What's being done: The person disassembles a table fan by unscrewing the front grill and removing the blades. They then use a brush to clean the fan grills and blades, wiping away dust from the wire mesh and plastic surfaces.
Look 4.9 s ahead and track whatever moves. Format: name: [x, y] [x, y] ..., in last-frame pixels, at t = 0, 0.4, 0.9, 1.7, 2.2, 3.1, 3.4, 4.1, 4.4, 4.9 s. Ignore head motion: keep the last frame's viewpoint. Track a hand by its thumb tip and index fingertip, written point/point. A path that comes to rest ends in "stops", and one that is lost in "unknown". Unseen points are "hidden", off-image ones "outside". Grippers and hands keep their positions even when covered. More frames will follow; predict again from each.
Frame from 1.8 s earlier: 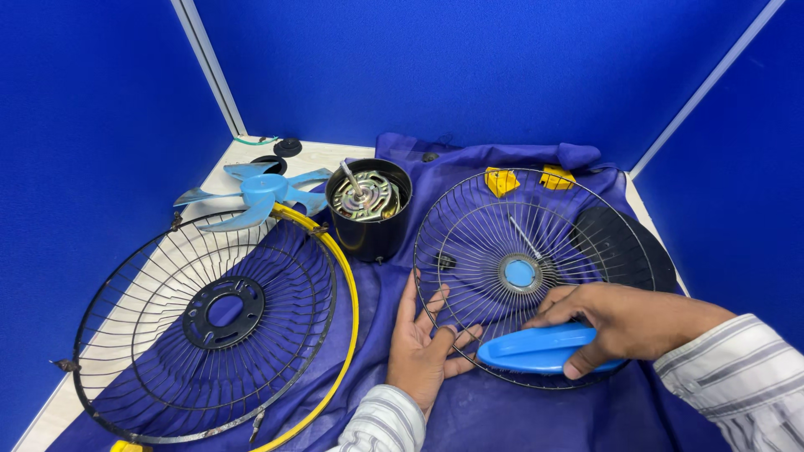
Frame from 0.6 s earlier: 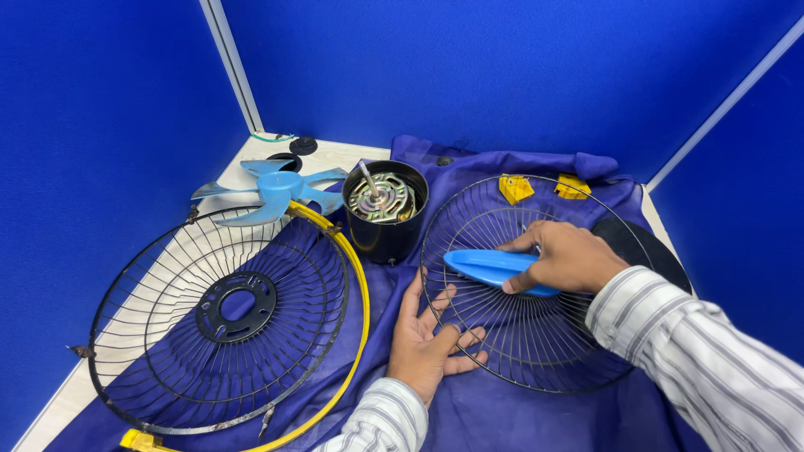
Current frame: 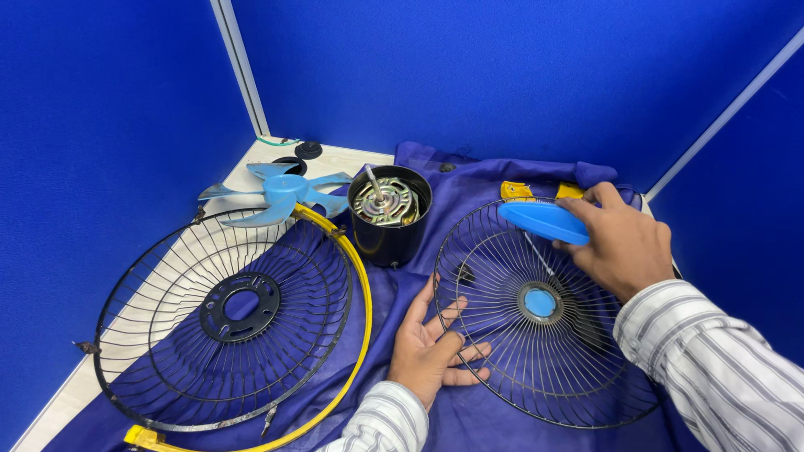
blue scrub brush: [553, 222] [532, 274] [547, 236] [529, 235] [502, 276] [463, 300] [476, 292] [570, 275] [562, 286] [561, 268]
front fan grill with blue center cap: [543, 308] [545, 314] [550, 323] [543, 315] [548, 313] [526, 281] [530, 279] [526, 297] [516, 313] [517, 327]
left hand: [459, 342]/[434, 277] [455, 340]/[434, 278] [455, 342]/[435, 281] [455, 335]/[431, 281] [457, 338]/[432, 281] [476, 344]/[423, 280] [475, 340]/[424, 280] [453, 318]/[450, 303] [428, 304]/[448, 320] [437, 333]/[442, 298]
right hand: [552, 250]/[558, 206] [532, 294]/[533, 251] [559, 260]/[554, 214] [534, 262]/[530, 218] [485, 275]/[502, 237] [455, 305]/[457, 267] [464, 300]/[473, 259] [555, 290]/[569, 245] [547, 306]/[558, 260] [554, 295]/[559, 243]

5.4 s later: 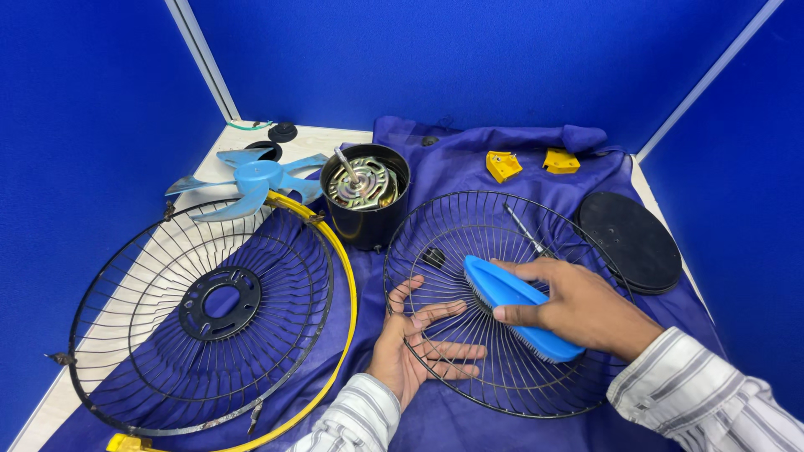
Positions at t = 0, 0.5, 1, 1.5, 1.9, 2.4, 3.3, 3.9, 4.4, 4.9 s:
blue scrub brush: [520, 306] [552, 278] [547, 303] [535, 313] [527, 314] [564, 307] [645, 302] [622, 316] [713, 221] [604, 365]
front fan grill with blue center cap: [505, 301] [507, 293] [499, 289] [498, 287] [496, 284] [497, 286] [489, 274] [511, 259] [582, 191] [523, 255]
left hand: [418, 309]/[421, 281] [429, 326]/[427, 283] [432, 336]/[421, 281] [431, 338]/[420, 276] [433, 337]/[419, 276] [449, 351]/[424, 280] [456, 351]/[420, 280] [483, 342]/[440, 265] [434, 237]/[480, 245] [406, 250]/[442, 201]
right hand: [494, 315]/[501, 265] [532, 289]/[542, 235] [529, 334]/[532, 278] [518, 334]/[516, 278] [516, 332]/[517, 276] [543, 310]/[566, 250] [615, 280]/[643, 279] [611, 285]/[595, 284] [663, 240]/[747, 208] [626, 377]/[608, 344]

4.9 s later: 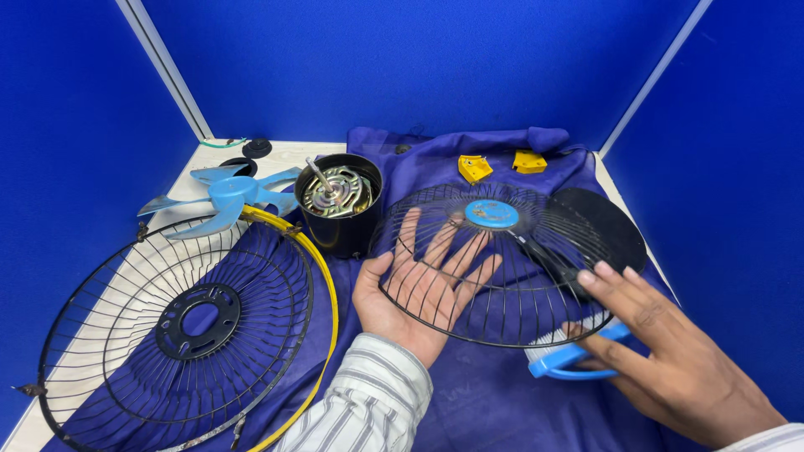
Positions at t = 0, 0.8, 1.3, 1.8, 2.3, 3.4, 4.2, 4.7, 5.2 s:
blue scrub brush: [578, 350] [459, 220] [471, 186] [403, 318] [583, 295] [507, 240] [618, 305] [638, 287] [609, 278]
front fan grill with blue center cap: [495, 249] [469, 279] [505, 304] [492, 286] [492, 297] [490, 297] [488, 291] [504, 241] [499, 214]
left hand: [382, 249]/[415, 201] [384, 290]/[379, 274] [411, 302]/[403, 275] [392, 305]/[395, 276] [381, 303]/[396, 276] [378, 302]/[393, 275] [388, 303]/[394, 273] [418, 257]/[423, 226] [441, 235]/[435, 201]
right hand: [600, 361]/[579, 330] [446, 247]/[444, 199] [466, 197]/[468, 165] [400, 343]/[404, 294] [568, 301]/[587, 260] [503, 253]/[508, 220] [596, 271]/[643, 263] [621, 281]/[663, 258] [593, 251]/[624, 229]

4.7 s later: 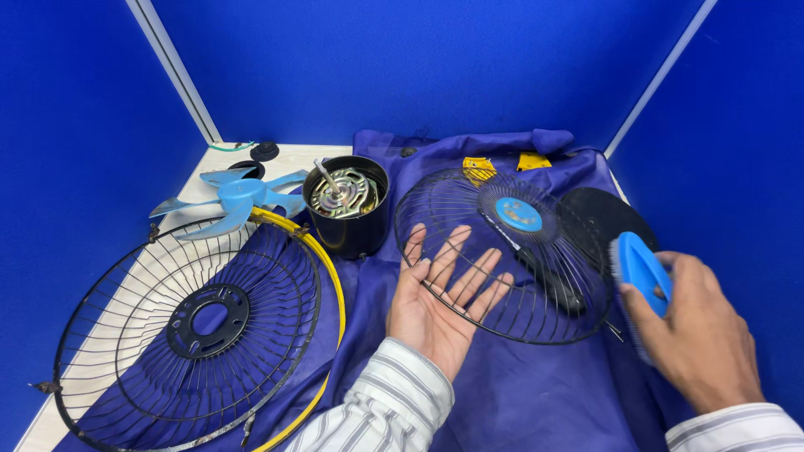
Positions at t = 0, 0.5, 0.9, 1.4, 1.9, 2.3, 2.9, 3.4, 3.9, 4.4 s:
blue scrub brush: [642, 289] [613, 280] [606, 284] [625, 316] [641, 299] [668, 316] [613, 297] [548, 286] [462, 251] [469, 247]
front fan grill with blue center cap: [509, 244] [505, 217] [490, 201] [544, 181] [571, 205] [559, 218] stops
rear fan grill with yellow handle: [209, 320] [209, 320] [209, 320] [209, 320] [209, 320] [209, 320] [208, 317] [195, 328] [125, 375] [38, 447]
left hand: [425, 261]/[428, 230] [447, 238]/[440, 205] [433, 228]/[423, 195] [466, 211]/[454, 187] [522, 261]/[533, 262] [191, 342]/[196, 316] [113, 415]/[74, 399] [108, 433]/[55, 391] outside outside
right hand: [625, 283]/[666, 259] [597, 253]/[627, 231] [597, 256]/[621, 237] [650, 246]/[591, 248] [669, 248]/[667, 260] [697, 266]/[706, 294] [620, 252]/[628, 258] [545, 242]/[553, 246] [446, 215]/[459, 213] [453, 211]/[466, 206]

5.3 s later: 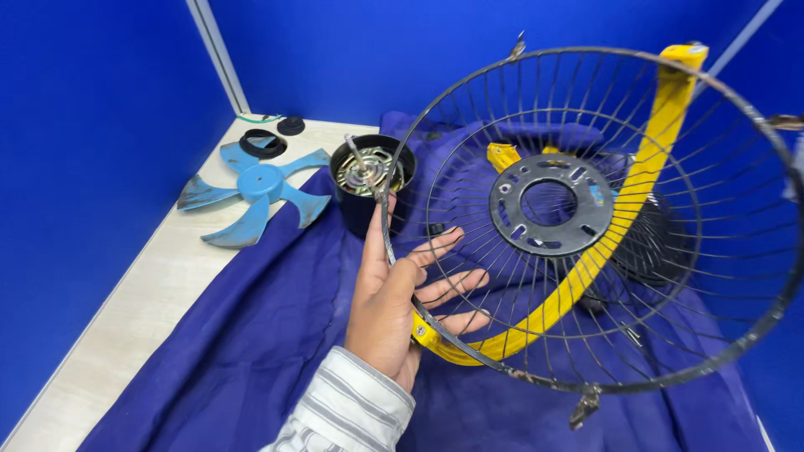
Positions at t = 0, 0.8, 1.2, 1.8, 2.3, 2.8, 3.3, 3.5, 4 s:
blue scrub brush: hidden [527, 206] [521, 203] [497, 252] [564, 254] [627, 211] [578, 206] [584, 205] [542, 222]
rear fan grill with yellow handle: [550, 205] [503, 242] [515, 251] [539, 220] [539, 213] [562, 211] [554, 223] [550, 223] [544, 226]
left hand: [419, 248]/[386, 189] [420, 305]/[381, 252] [444, 313]/[398, 246] [475, 259]/[427, 192] [470, 259]/[420, 207] [492, 269]/[428, 201] [484, 280]/[421, 212] [481, 280]/[417, 213] [477, 283]/[413, 217]
right hand: [729, 198]/[768, 142] [516, 226]/[511, 143] [507, 231]/[523, 165] [499, 274]/[505, 203] [578, 287]/[561, 208] [605, 229]/[646, 176] [557, 235]/[585, 165] [561, 230]/[589, 165] [540, 258]/[553, 184]

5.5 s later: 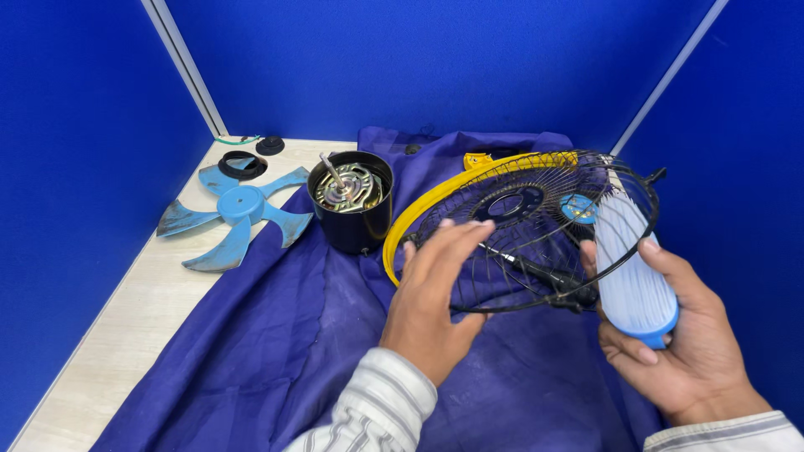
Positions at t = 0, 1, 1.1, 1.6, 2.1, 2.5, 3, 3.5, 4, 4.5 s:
blue scrub brush: [634, 267] [527, 263] [547, 239] [561, 236] [567, 189] [441, 279] [570, 292] [622, 255] [685, 264] [708, 262]
rear fan grill with yellow handle: [509, 208] [514, 246] [513, 246] [515, 247] [517, 248] [520, 248] [526, 251] [524, 249] [529, 227] [399, 133]
left hand: [482, 313]/[482, 226] [430, 310]/[400, 281] [426, 309]/[398, 282] [432, 308]/[399, 282] [437, 311]/[406, 283] [435, 312]/[413, 284] [445, 317]/[418, 284] [438, 306]/[418, 279] [441, 273]/[416, 231] [230, 295]/[230, 234]
right hand: [653, 238]/[609, 227] [525, 290]/[522, 228] [539, 265]/[544, 207] [546, 265]/[560, 211] [544, 213]/[571, 167] [447, 316]/[431, 257] [569, 324]/[566, 266] [626, 283]/[655, 235] [677, 272]/[711, 244] [710, 270]/[739, 253]

